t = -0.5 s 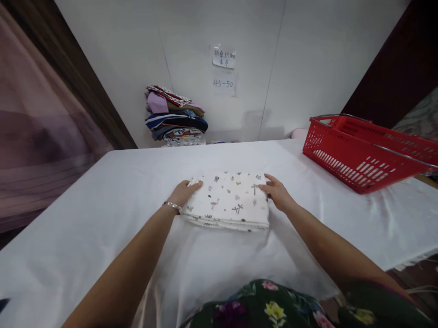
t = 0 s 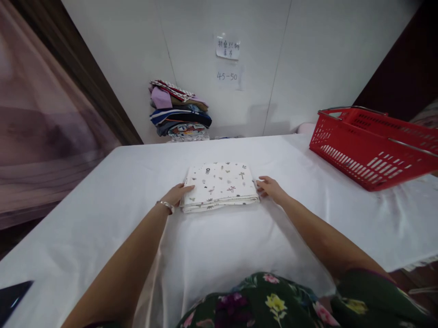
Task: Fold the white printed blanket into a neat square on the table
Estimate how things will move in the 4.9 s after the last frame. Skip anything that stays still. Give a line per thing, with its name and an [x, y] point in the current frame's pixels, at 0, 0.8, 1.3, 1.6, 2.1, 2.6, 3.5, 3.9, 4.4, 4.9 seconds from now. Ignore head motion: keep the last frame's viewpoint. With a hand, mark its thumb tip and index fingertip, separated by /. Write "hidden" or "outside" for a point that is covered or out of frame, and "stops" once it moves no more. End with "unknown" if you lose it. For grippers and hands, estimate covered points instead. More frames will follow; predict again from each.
white printed blanket: [220, 185] [220, 185] [219, 186] [219, 186] [218, 187] [213, 190] stops
left hand: [197, 186]/[194, 186] [194, 194]/[188, 179] [195, 196]/[186, 186] [194, 197]/[184, 187] [189, 197]/[184, 188] [191, 208]/[195, 204] [194, 212]/[198, 207] [194, 209]/[197, 205] [188, 208]/[197, 203] [186, 210]/[193, 205]
right hand: [256, 181]/[257, 180] [255, 200]/[253, 191] [259, 197]/[255, 192] [258, 197]/[256, 193] [257, 200]/[255, 191] [251, 199]/[247, 194] [250, 202]/[246, 198] [252, 205]/[246, 198] stops

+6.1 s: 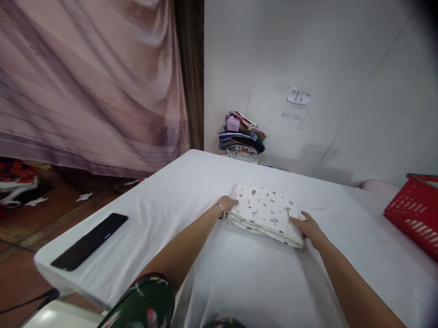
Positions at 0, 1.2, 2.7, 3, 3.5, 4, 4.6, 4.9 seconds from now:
white printed blanket: [265, 214] [271, 221] [272, 220] [273, 222] [274, 223] [273, 221] [276, 225] [271, 225]
left hand: [238, 202]/[232, 205] [246, 215]/[242, 214] [240, 193]/[242, 192] [240, 195]/[241, 192] [238, 192]/[237, 190] [247, 207]/[237, 204] [250, 207]/[245, 207] [250, 192]/[245, 192]
right hand: [289, 216]/[301, 212] [248, 208]/[250, 198] [246, 202]/[244, 194] [242, 205]/[239, 196] [239, 214]/[237, 202] [303, 218]/[310, 213] [306, 223]/[304, 222] [307, 246]/[301, 242]

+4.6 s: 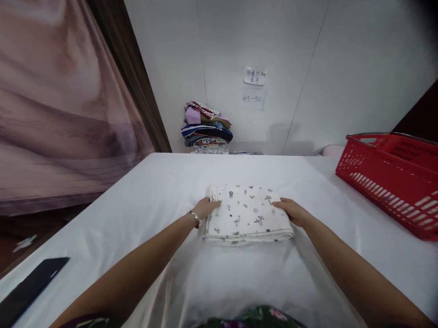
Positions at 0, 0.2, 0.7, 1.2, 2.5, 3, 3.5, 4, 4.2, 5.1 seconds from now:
white printed blanket: [246, 213] [240, 215] [234, 226] [237, 225] [238, 224] [237, 229] [231, 233] [226, 234] stops
left hand: [219, 203]/[215, 204] [216, 188]/[213, 188] [196, 189]/[193, 190] [195, 232]/[191, 232] [215, 224]/[206, 216] [208, 225]/[208, 226] [186, 197]/[191, 203] [192, 201]/[191, 203] stops
right hand: [272, 204]/[271, 202] [272, 226]/[269, 223] [262, 203]/[261, 202] [246, 199]/[251, 203] [247, 202]/[247, 202] [249, 210]/[252, 211] [198, 204]/[200, 207] [195, 205]/[197, 209] [194, 201]/[196, 205] [193, 204]/[195, 207]

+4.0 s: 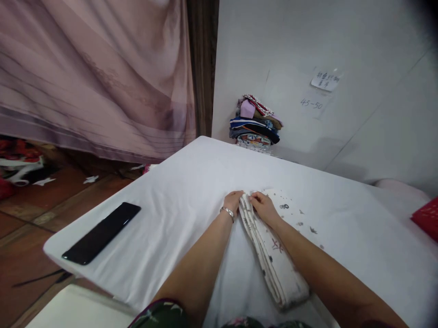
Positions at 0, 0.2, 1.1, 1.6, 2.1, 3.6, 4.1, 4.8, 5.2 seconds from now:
right hand: [251, 197]/[250, 201] [253, 192]/[251, 197] [249, 196]/[249, 199] [248, 197]/[246, 198] [252, 197]/[249, 190] [247, 196]/[240, 192] [278, 204]/[278, 192] [284, 190]/[278, 185] [282, 188]/[278, 187]

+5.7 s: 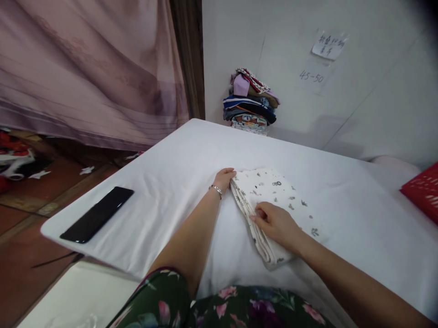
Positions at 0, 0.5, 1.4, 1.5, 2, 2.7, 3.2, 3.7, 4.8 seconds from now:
right hand: [254, 216]/[257, 215] [258, 214]/[259, 220] [260, 216]/[257, 219] [258, 218]/[257, 220] [256, 219]/[255, 219] [255, 220]/[254, 224] [252, 223]/[250, 225] [247, 209]/[246, 196] [252, 206]/[254, 185]

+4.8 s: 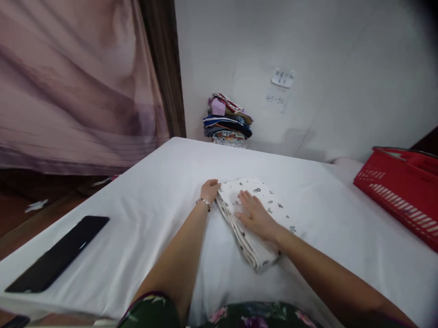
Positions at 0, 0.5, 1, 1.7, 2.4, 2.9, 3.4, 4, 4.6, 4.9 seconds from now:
white printed blanket: [255, 219] [253, 216] [242, 211] [244, 209] [248, 212] [247, 217] stops
left hand: [220, 184]/[219, 181] [220, 178]/[218, 175] [211, 177]/[206, 177] [253, 233]/[246, 215] [257, 241]/[251, 219] [213, 203]/[208, 195] unknown
right hand: [238, 213]/[238, 194] [282, 209]/[284, 203] [288, 210]/[281, 204] [289, 227]/[282, 214] [291, 230]/[280, 218] [281, 229]/[272, 209] [219, 229]/[215, 209] [217, 219]/[211, 201] [207, 199]/[207, 187] [218, 186]/[216, 178]

